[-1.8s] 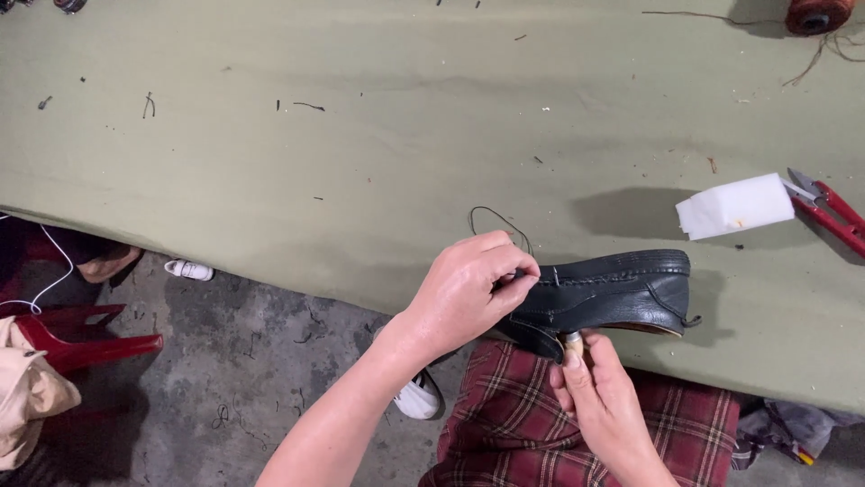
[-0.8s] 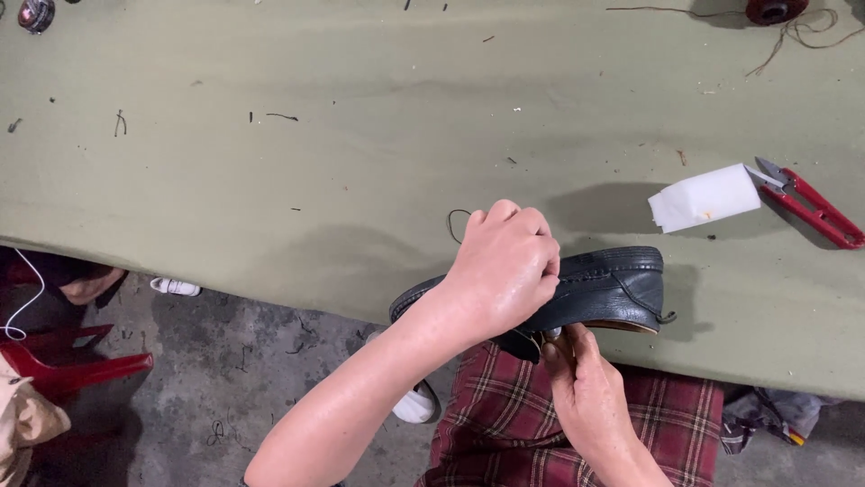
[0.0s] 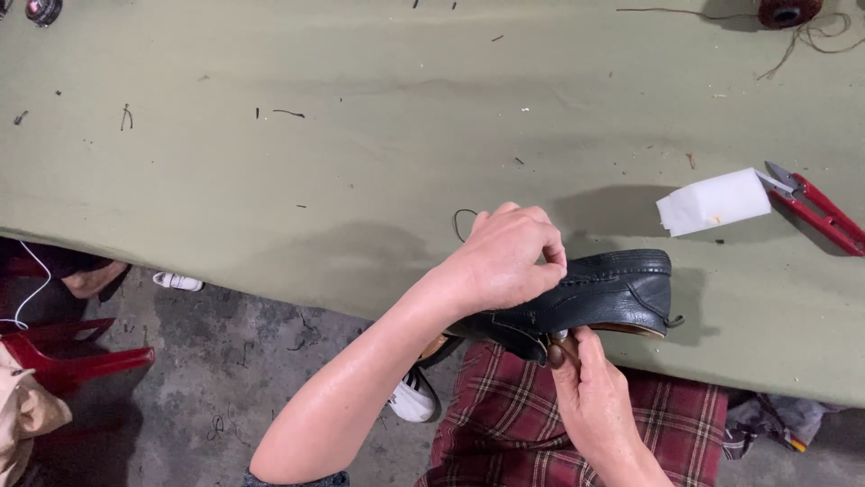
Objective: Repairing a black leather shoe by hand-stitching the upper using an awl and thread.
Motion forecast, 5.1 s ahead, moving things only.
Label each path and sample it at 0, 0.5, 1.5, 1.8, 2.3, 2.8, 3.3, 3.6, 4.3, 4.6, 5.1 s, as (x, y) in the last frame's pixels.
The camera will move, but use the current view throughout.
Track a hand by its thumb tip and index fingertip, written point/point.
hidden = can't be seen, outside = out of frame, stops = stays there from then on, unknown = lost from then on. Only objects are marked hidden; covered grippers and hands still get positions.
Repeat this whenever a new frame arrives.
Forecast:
black leather shoe: (561, 300) (546, 300) (547, 293) (545, 292) (538, 303) (537, 304) (534, 287) stops
wooden-handled awl: (560, 335) (563, 336) (558, 333) (558, 331) (564, 346) (573, 347) (572, 353) (585, 344) (588, 348) (583, 357) (577, 333)
black thread: (462, 211) (505, 247) (474, 214) stops
left hand: (547, 265)/(552, 283) (518, 262)/(537, 253) (517, 359)/(525, 264) (522, 336)/(520, 289) (504, 303)/(512, 295) (496, 302)/(507, 298) (503, 291)/(508, 287) (503, 285)/(510, 286) (497, 294)/(512, 289) (500, 296)/(513, 291) (501, 300)/(517, 288)
right hand: (556, 352)/(564, 331) (558, 351)/(566, 335) (563, 344)/(550, 332) (562, 345)/(555, 330) (564, 364)/(571, 350) (576, 366)/(577, 352) (587, 363)/(564, 361) (585, 370)/(600, 336) (587, 376)/(605, 343) (596, 371)/(578, 363) (575, 356)/(587, 328)

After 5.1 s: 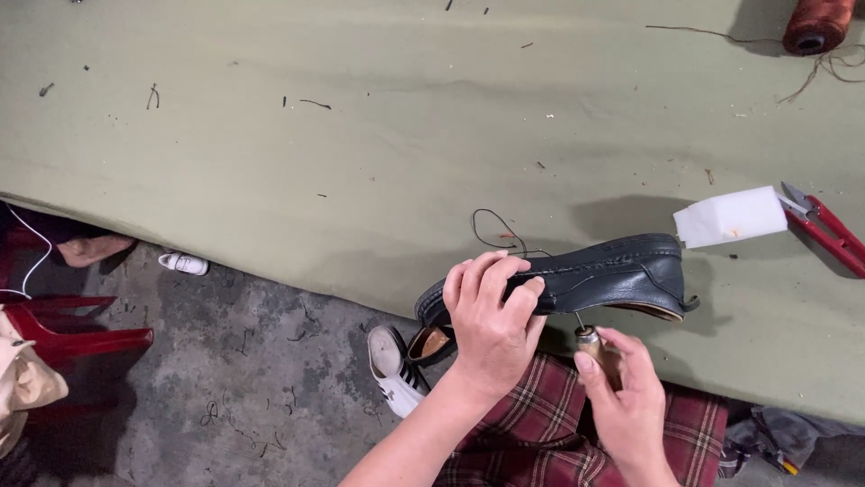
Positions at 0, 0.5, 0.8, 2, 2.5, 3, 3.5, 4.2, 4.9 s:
black leather shoe: (557, 284) (553, 277) (553, 271) (549, 259) (547, 263) (549, 267) (554, 279) (548, 263) (574, 312)
wooden-handled awl: (587, 337) (585, 335) (593, 326) (608, 353) (599, 347) (592, 344) (590, 330) (609, 363) (689, 349)
left hand: (519, 297)/(537, 286) (520, 292)/(526, 276) (518, 286)/(525, 269) (514, 265)/(516, 251) (513, 272)/(519, 260) (514, 273)/(521, 263) (535, 289)/(535, 276) (514, 273)/(523, 261) (552, 342)/(559, 319)
right hand: (583, 360)/(597, 332) (597, 353)/(589, 333) (590, 345)/(611, 324) (615, 378)/(617, 350) (607, 369)/(604, 342) (611, 356)/(581, 343) (606, 334)/(565, 336) (622, 381)/(609, 362) (626, 347)/(637, 320)

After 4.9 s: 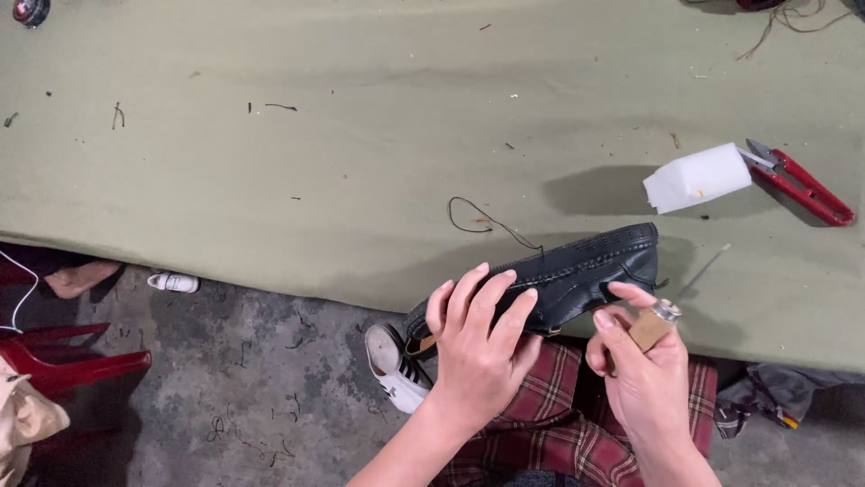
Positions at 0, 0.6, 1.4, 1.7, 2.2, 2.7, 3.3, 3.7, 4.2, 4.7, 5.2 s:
black leather shoe: (547, 288) (529, 290) (531, 287) (532, 286) (536, 298) (531, 281) (527, 280) (524, 283) (521, 275) (527, 275) (539, 265)
wooden-handled awl: (664, 313) (658, 313) (657, 309) (656, 309) (653, 303) (651, 299) (649, 299) (646, 301) (632, 296) (625, 302) (616, 294)
black thread: (474, 206) (456, 198) (546, 251) (537, 240) (555, 265) (455, 203) (437, 196) (413, 198) (354, 202) stops
left hand: (526, 319)/(530, 296) (515, 247)/(549, 249) (538, 239)/(547, 249) (532, 224)/(533, 235) (546, 245)/(557, 261) (374, 179)/(380, 177) (355, 172)/(360, 176) (273, 164)/(281, 160) (326, 184)/(325, 132) (524, 229)/(540, 236) (516, 228)/(527, 235)
right hand: (603, 317)/(612, 290) (596, 315)/(603, 289) (595, 311)/(602, 286) (594, 310)/(600, 287) (595, 307)/(599, 285) (594, 304)/(597, 274) (591, 304)/(599, 270) (590, 305)/(594, 271) (575, 304)/(588, 266) (571, 311)/(589, 267) (566, 305)/(582, 258)

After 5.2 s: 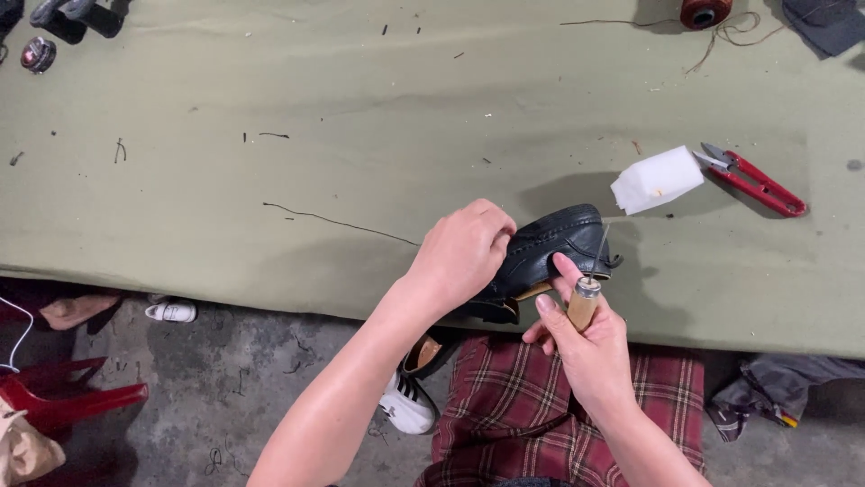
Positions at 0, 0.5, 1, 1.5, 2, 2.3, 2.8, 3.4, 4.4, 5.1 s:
black leather shoe: (516, 266) (514, 264) (499, 239) (493, 229) (498, 230) (519, 232) (509, 234) (498, 245) (532, 243) (559, 243)
wooden-handled awl: (588, 288) (584, 285) (550, 218) (606, 196) (642, 200) (664, 237) (614, 310) (615, 310) (687, 232) (715, 267)
left hand: (493, 232)/(505, 240) (497, 219)/(499, 233) (491, 196)/(491, 198) (483, 201)/(488, 181) (480, 185)/(495, 192) (492, 197)/(510, 194) (485, 228)/(499, 226) (492, 267)/(500, 266) (531, 247)/(532, 261) (533, 194)/(529, 199)
right hand: (542, 301)/(556, 258) (539, 296)/(553, 254) (528, 262)/(529, 206) (556, 232)/(551, 193) (598, 217)/(598, 197) (630, 243)/(620, 229) (569, 323)/(586, 290) (579, 317)/(587, 279) (629, 254)/(636, 215) (675, 292)/(669, 254)

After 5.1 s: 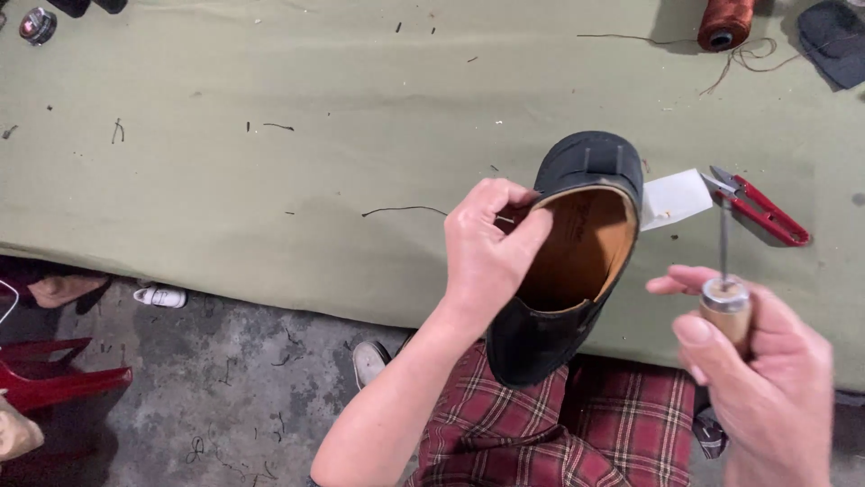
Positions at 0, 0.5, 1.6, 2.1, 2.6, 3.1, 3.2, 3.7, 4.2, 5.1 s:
black leather shoe: (568, 260) (538, 267) (524, 278) (525, 276) (527, 275) stops
wooden-handled awl: (724, 296) (611, 294) (564, 262) (564, 254) (566, 246) (566, 245) (564, 243) (565, 246) (561, 246) (546, 245)
left hand: (545, 209)/(541, 214) (527, 208)/(523, 215) (506, 222)/(512, 213) (510, 219)/(513, 215) (512, 218)/(516, 209) (512, 218)/(516, 209) (513, 217)/(516, 210) (512, 217)/(515, 209) (512, 215)/(515, 209) (509, 217)/(513, 216)
right hand: (683, 318)/(678, 278) (619, 316)/(609, 279) (567, 282)/(571, 254) (568, 270)/(569, 250) (571, 262)/(572, 245) (571, 262)/(574, 247) (571, 261)/(574, 246) (568, 260)/(574, 245) (566, 262)/(574, 244) (551, 258)/(562, 252)

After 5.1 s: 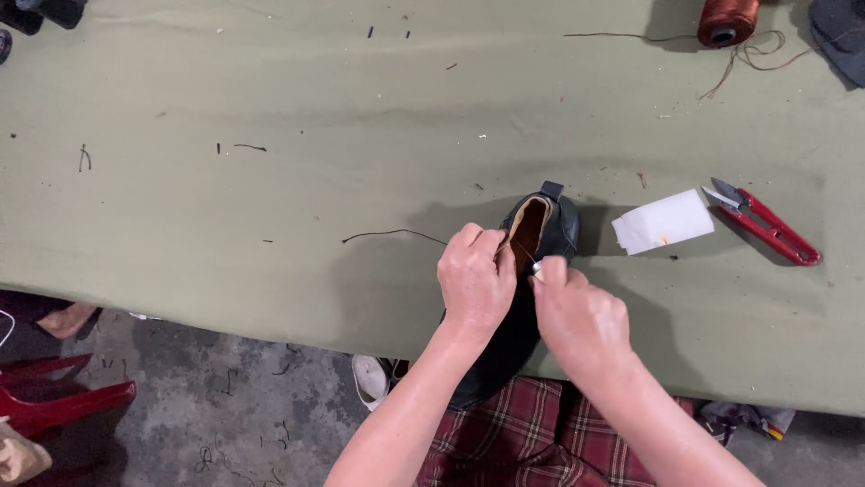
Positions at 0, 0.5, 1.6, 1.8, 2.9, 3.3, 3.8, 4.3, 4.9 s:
black leather shoe: (519, 300) (532, 307) (579, 332) (583, 333) (581, 329) (584, 328) (582, 333) (579, 334) (577, 341)
wooden-handled awl: (538, 269) (554, 274) (625, 389) (633, 387) (639, 374) (640, 375) (644, 388) (641, 393) (638, 404)
left hand: (497, 245)/(501, 244) (511, 250)/(518, 247) (636, 343)/(642, 347) (646, 354)/(654, 353) (624, 327)/(636, 334) (627, 326)/(642, 331) (640, 341)/(650, 350) (639, 342)/(643, 353) (639, 360)/(634, 372)
right hand: (544, 284)/(555, 276) (550, 289)/(561, 272) (616, 413)/(647, 387) (632, 421)/(660, 390) (632, 398)/(662, 368) (635, 400)/(662, 368) (634, 407)/(663, 376) (636, 416)/(652, 379) (632, 428)/(651, 396)

